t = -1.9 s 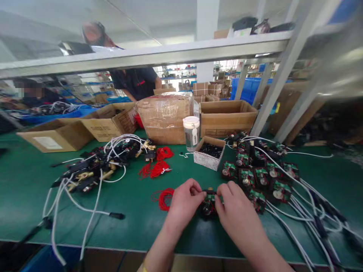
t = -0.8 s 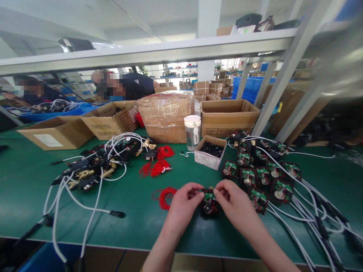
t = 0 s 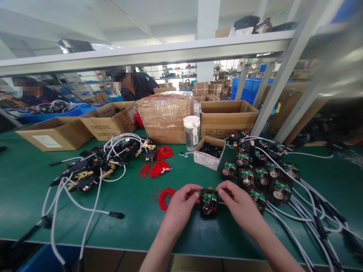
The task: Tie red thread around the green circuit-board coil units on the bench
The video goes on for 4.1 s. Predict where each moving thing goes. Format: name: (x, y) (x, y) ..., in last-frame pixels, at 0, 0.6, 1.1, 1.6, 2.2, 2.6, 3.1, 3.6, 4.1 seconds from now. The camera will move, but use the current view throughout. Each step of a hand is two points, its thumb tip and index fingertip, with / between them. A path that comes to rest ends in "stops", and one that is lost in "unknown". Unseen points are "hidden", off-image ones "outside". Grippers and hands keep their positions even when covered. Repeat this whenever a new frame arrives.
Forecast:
thin red thread loop: (208, 191) (208, 191) (208, 191) (208, 191) (204, 195) (204, 206) (220, 218) (221, 241) (223, 235)
left hand: (199, 193)/(203, 189) (199, 197)/(203, 190) (201, 200)/(203, 190) (198, 199)/(203, 190) (197, 204)/(203, 193) (199, 211)/(202, 201) (216, 214)/(219, 206) (204, 231)/(209, 228) (217, 269)/(223, 262)
right hand: (219, 189)/(217, 194) (219, 189)/(216, 194) (218, 190)/(216, 194) (217, 191)/(215, 194) (217, 191)/(215, 194) (219, 192)/(215, 194) (229, 197)/(225, 199) (241, 218)/(235, 220) (247, 247)/(235, 241)

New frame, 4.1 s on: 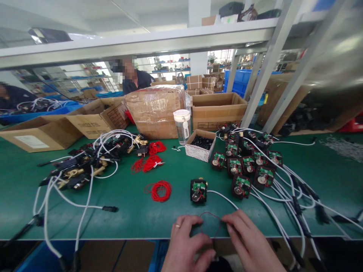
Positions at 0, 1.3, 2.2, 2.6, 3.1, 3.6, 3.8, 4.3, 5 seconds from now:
thin red thread loop: (210, 219) (208, 235) (204, 227) (202, 228) (199, 198) (196, 184) (196, 182) stops
left hand: (204, 248)/(210, 241) (198, 231)/(204, 230) (195, 246)/(202, 246) (199, 241)/(202, 246) (192, 201)/(196, 202) (188, 186)/(190, 187) (189, 185)/(191, 185) stops
right hand: (231, 227)/(221, 222) (218, 235)/(214, 235) (220, 246)/(212, 249) (215, 236)/(212, 242) (204, 199)/(204, 203) (202, 188)/(201, 188) (204, 184)/(203, 187) (206, 184)/(205, 188) (206, 184)/(204, 184)

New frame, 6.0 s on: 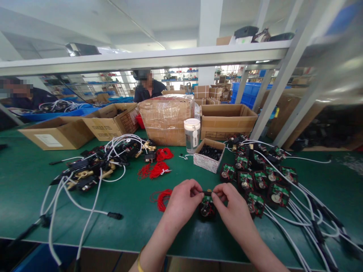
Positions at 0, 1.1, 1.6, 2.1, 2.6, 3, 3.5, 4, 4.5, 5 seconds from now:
left hand: (201, 195)/(202, 195) (200, 198)/(203, 195) (200, 207)/(201, 193) (198, 204)/(201, 192) (197, 206)/(203, 194) (197, 201)/(205, 197) (198, 214)/(202, 193) (200, 218)/(202, 193) (198, 205)/(201, 193) (198, 197)/(202, 193)
right hand: (214, 194)/(213, 196) (218, 201)/(212, 195) (220, 214)/(212, 194) (218, 214)/(213, 194) (219, 215)/(213, 194) (219, 216)/(212, 194) (218, 218)/(213, 193) (214, 217)/(214, 193) (216, 217)/(213, 194) (218, 217)/(213, 194)

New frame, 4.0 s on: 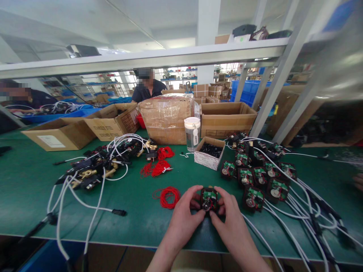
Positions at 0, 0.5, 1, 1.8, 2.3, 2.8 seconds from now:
left hand: (202, 213)/(203, 189) (200, 201)/(203, 189) (200, 193)/(203, 190) (197, 200)/(203, 189) (197, 207)/(202, 191) (200, 210)/(203, 193)

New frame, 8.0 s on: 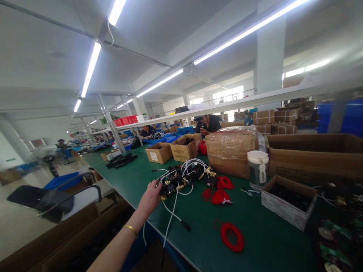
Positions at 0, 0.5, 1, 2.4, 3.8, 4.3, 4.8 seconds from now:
black coil unit with green circuit board and white cable: (164, 189) (149, 205) (257, 268) (294, 262) (292, 256) stops
left hand: (156, 195)/(164, 187) (150, 208)/(149, 203) outside/(245, 271) outside/(295, 256) (227, 230)/(230, 232) (226, 224)/(229, 225) (226, 225)/(229, 227)

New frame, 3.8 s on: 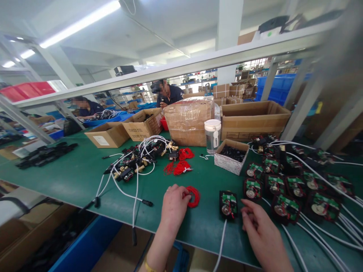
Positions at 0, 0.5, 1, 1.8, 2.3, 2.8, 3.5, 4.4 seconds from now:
thin red thread loop: hidden hidden hidden (189, 197) (188, 207) (185, 210) (179, 206) (189, 222)
left hand: (186, 195)/(188, 196) (186, 191)/(188, 191) (185, 192)/(188, 192) (184, 195)/(188, 197) (186, 212)/(189, 213) (179, 197)/(178, 203) (172, 177)/(172, 182) (202, 197)/(201, 201)
right hand: (245, 213)/(241, 203) (245, 214)/(241, 203) (245, 213)/(241, 203) (246, 213)/(241, 202) (224, 210)/(216, 199) (217, 212)/(208, 204) (193, 208)/(183, 197) (226, 238)/(210, 205)

